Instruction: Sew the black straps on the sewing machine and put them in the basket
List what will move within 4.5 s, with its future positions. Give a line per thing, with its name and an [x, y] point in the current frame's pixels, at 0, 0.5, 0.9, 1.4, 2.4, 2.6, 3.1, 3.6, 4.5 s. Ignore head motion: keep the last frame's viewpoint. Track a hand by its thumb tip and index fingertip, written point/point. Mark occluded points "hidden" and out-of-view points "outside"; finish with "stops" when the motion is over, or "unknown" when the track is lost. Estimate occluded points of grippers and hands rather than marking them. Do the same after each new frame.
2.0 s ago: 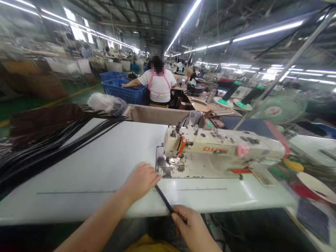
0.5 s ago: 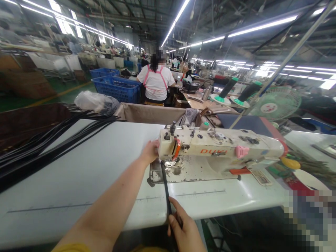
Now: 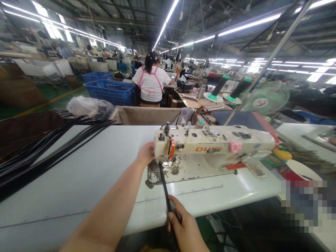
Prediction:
black strap: hidden [142, 139] [122, 151] [109, 167] [131, 178] [126, 186] [127, 188] [127, 190] [124, 192]
black strap: [166, 195] [168, 183] [156, 197] stops
small thread snips: [177, 216] [176, 199] [152, 181] [136, 179] [137, 193] [132, 216] [138, 192] [137, 186] [144, 186]
left hand: [158, 150]/[159, 146] [144, 148]/[145, 151] [130, 162]/[129, 163] [118, 182]/[117, 180] [131, 225]/[131, 223] [122, 200]/[130, 191] [124, 208]/[128, 190] [122, 218]/[127, 196] [118, 218]/[125, 201]
right hand: [170, 211]/[168, 196] [172, 200]/[168, 192] [152, 179]/[148, 187] [136, 174]/[134, 186] [119, 200]/[127, 203] [121, 226]/[132, 227] [138, 194]/[143, 203] [137, 189]/[138, 196] [144, 188]/[146, 192]

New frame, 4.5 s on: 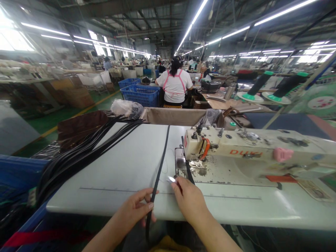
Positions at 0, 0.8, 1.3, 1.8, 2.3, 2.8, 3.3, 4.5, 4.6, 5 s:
black strap: [189, 173] hidden hidden [187, 165] [187, 169] [189, 172] [189, 172] [192, 183] [192, 183] [191, 178]
small thread snips: [174, 181] hidden hidden [195, 196] hidden hidden hidden [257, 134] [257, 138] [225, 184]
left hand: [155, 203]/[157, 191] [29, 166]/[37, 164] unknown

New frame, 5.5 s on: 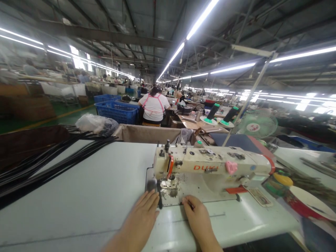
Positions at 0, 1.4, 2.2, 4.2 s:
black strap: [160, 196] [157, 186] [146, 154] [126, 200]
left hand: [156, 209]/[160, 197] [153, 195]/[158, 187] [153, 181]/[157, 178] [155, 223]/[158, 200]
right hand: [185, 197]/[183, 206] [183, 200]/[181, 206] [183, 199]/[182, 207] [188, 204]/[186, 211]

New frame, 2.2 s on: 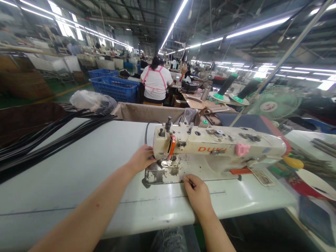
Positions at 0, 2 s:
black strap: [146, 133] [128, 176]
small thread snips: [191, 183] [195, 189]
left hand: [155, 159]/[158, 157] [157, 197]/[160, 177]
right hand: [185, 177]/[184, 184] [190, 182]/[188, 188]

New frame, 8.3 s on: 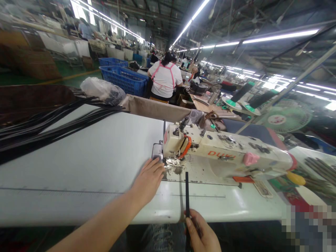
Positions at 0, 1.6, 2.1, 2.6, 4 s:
black strap: [164, 128] hidden hidden [149, 132] [114, 159]
black strap: [187, 210] [166, 181] [166, 178] [167, 172] [166, 170]
small thread snips: [196, 226] [171, 197] [170, 194] [168, 186] [145, 180]
right hand: [186, 217]/[183, 211] [168, 194]/[165, 182] [168, 192]/[165, 181] [168, 187]/[163, 185] [147, 170]/[141, 184]

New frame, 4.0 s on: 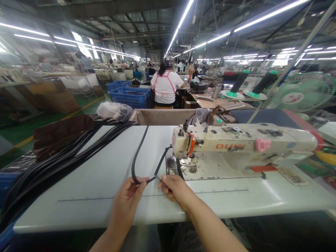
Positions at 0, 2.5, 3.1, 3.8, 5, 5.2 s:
black strap: [180, 170] [179, 170] [182, 181] [183, 184] [178, 163] [176, 161]
small thread snips: [162, 181] [181, 192] [188, 194] [199, 192] [201, 195] [200, 195]
left hand: [145, 182]/[142, 182] [87, 180]/[91, 175] [175, 183]/[182, 175] [182, 188]/[180, 172] [179, 177]/[180, 167] [178, 176]/[179, 166]
right hand: [162, 172]/[160, 186] [186, 190]/[182, 176] [186, 192]/[182, 183] [191, 185]/[190, 191] stops

